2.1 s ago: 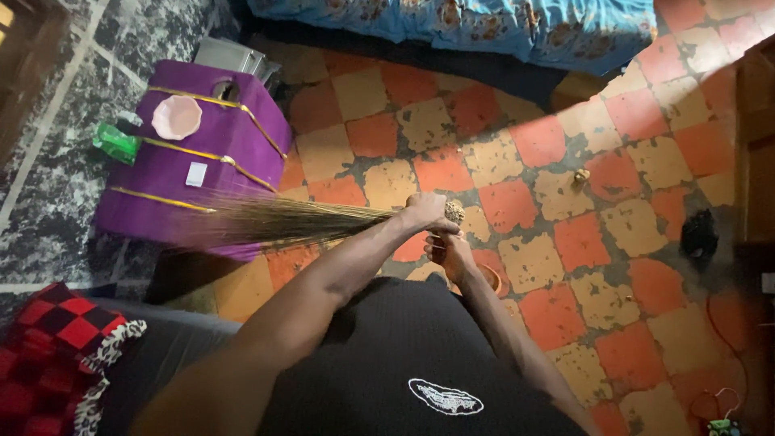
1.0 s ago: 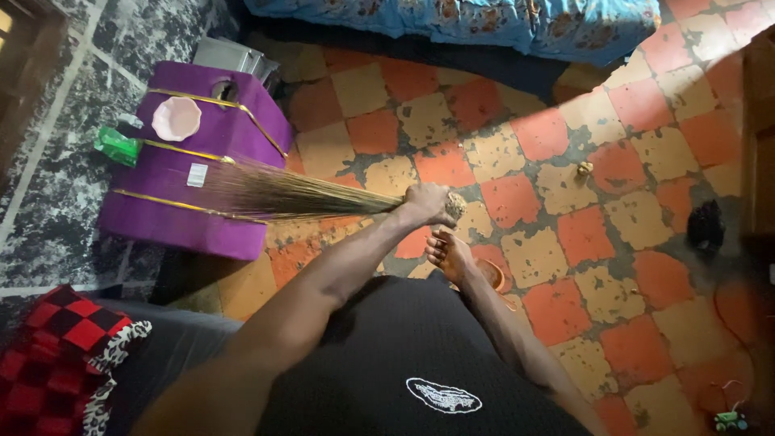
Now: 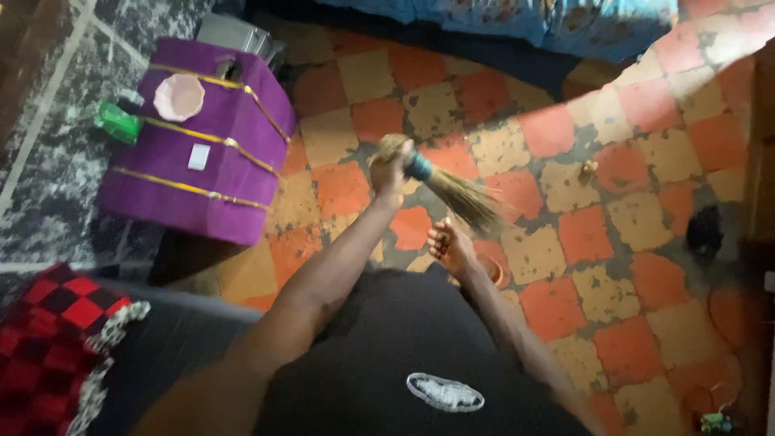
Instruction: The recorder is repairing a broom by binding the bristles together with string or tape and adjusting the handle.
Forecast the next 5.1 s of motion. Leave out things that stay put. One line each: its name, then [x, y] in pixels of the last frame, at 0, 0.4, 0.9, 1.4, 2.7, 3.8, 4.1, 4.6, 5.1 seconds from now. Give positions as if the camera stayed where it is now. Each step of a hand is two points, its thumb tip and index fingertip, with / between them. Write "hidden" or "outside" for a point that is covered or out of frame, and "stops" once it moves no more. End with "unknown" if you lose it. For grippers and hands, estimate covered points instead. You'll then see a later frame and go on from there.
straw hand broom with blue binding: [446, 187] [451, 201] [462, 201] [481, 190] [491, 203] [433, 164] [399, 187] [402, 191] [392, 198]
left hand: [413, 150]/[402, 147] [383, 172]/[380, 178] [365, 178]/[371, 185] [340, 181]/[358, 186] [347, 189]/[370, 191] [388, 208]/[389, 221] [399, 222]/[403, 233] [413, 236]/[409, 246] [414, 234]/[411, 245]
right hand: [448, 223]/[435, 229] [449, 226]/[435, 233] [449, 228]/[435, 234] [441, 233]/[435, 235] [455, 203]/[442, 203] [443, 208]/[454, 199] [442, 206]/[450, 179] [435, 194]/[434, 172] [434, 202]/[427, 180]

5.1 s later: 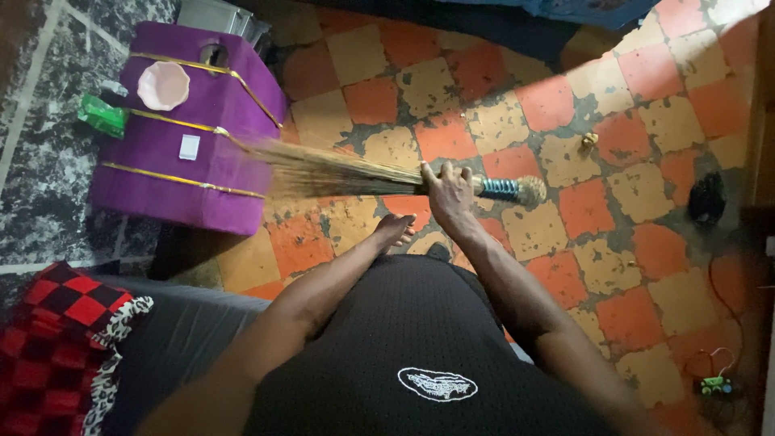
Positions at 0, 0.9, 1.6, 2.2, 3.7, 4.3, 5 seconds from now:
straw hand broom with blue binding: [390, 179] [390, 177] [473, 123] [527, 151] [487, 183] [478, 188] [470, 188]
left hand: [415, 215]/[412, 226] [416, 215]/[414, 227] [409, 221]/[406, 228] [386, 224]/[390, 228] [409, 201]/[418, 198] [396, 192]/[408, 193] [390, 190]/[400, 189]
right hand: [433, 182]/[425, 159] [420, 177]/[410, 154] [454, 165]/[459, 158] [483, 174]/[484, 169] [460, 190]/[439, 190] [451, 191]/[435, 192] [446, 195]/[431, 201]

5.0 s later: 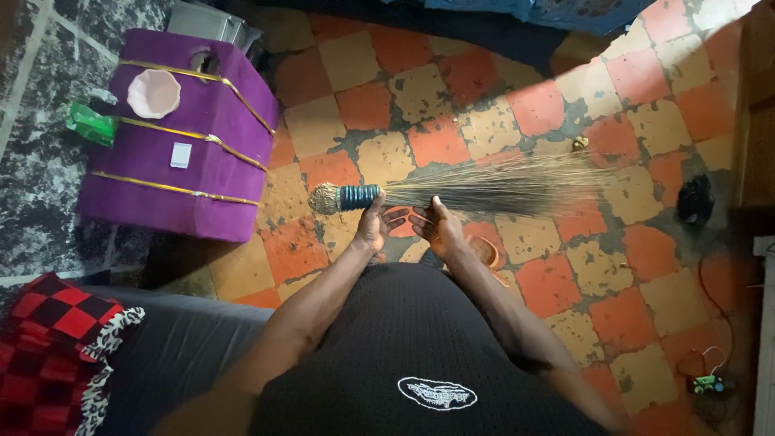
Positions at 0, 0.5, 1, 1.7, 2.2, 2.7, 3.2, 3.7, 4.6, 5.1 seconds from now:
straw hand broom with blue binding: [460, 190] [455, 188] [439, 188] [438, 189] [440, 188] [433, 180] [420, 179] [424, 179] [437, 184] [437, 186]
left hand: [381, 194]/[392, 193] [376, 192]/[388, 191] [353, 188]/[375, 189] [352, 189]/[371, 189] [359, 191]/[374, 195] [353, 189]/[369, 191] [346, 187]/[363, 189] [348, 188]/[364, 188] [359, 189]/[374, 192] [361, 190]/[377, 193]

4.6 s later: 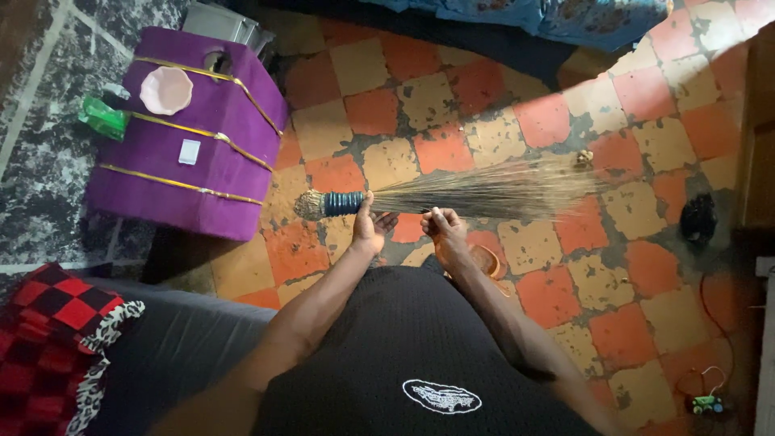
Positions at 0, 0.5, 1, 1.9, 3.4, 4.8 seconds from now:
straw hand broom with blue binding: [446, 194] [445, 196] [442, 195] [437, 202] [357, 199] [338, 215]
left hand: [368, 195]/[382, 199] [369, 195]/[385, 199] [366, 197]/[381, 202] [357, 198]/[377, 206] [427, 200]/[426, 169] [415, 230]/[411, 211]
right hand: [440, 210]/[436, 212] [433, 212]/[435, 204] [434, 215]/[443, 211] [442, 222]/[436, 224] [424, 227]/[432, 220] [428, 220]/[425, 205]

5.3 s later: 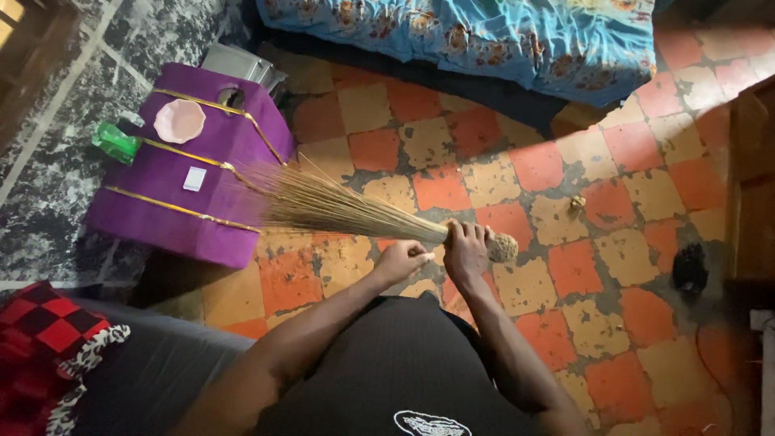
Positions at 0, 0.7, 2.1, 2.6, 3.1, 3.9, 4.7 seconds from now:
straw hand broom with blue binding: [378, 219] [356, 212] [387, 165] [412, 193] [419, 207] [442, 182] [427, 194]
left hand: [430, 255]/[424, 255] [397, 219]/[404, 215] [390, 219]/[387, 203] [398, 223]/[404, 215] [398, 228]/[407, 230] [365, 221]/[388, 219] [371, 231]/[391, 231]
right hand: [449, 234]/[450, 223] [425, 235]/[428, 214] [400, 230]/[397, 228] [420, 224]/[404, 233] [417, 229]/[404, 239] [436, 233]/[436, 233] [424, 244]/[425, 246]

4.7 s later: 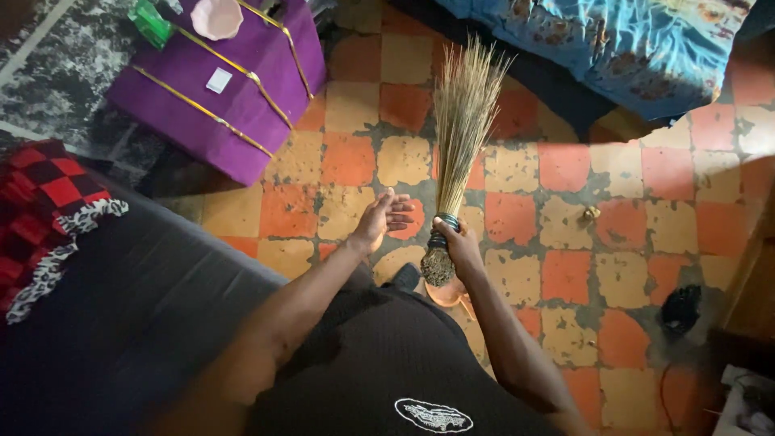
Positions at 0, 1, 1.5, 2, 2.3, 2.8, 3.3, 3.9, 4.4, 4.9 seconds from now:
straw hand broom with blue binding: [455, 170] [459, 184] [471, 187] stops
left hand: [388, 191]/[407, 197] [405, 199]/[418, 212] [409, 201]/[423, 213] [424, 208]/[435, 218] stops
right hand: [438, 219]/[438, 222] [426, 233]/[427, 234] [440, 233]/[442, 234] stops

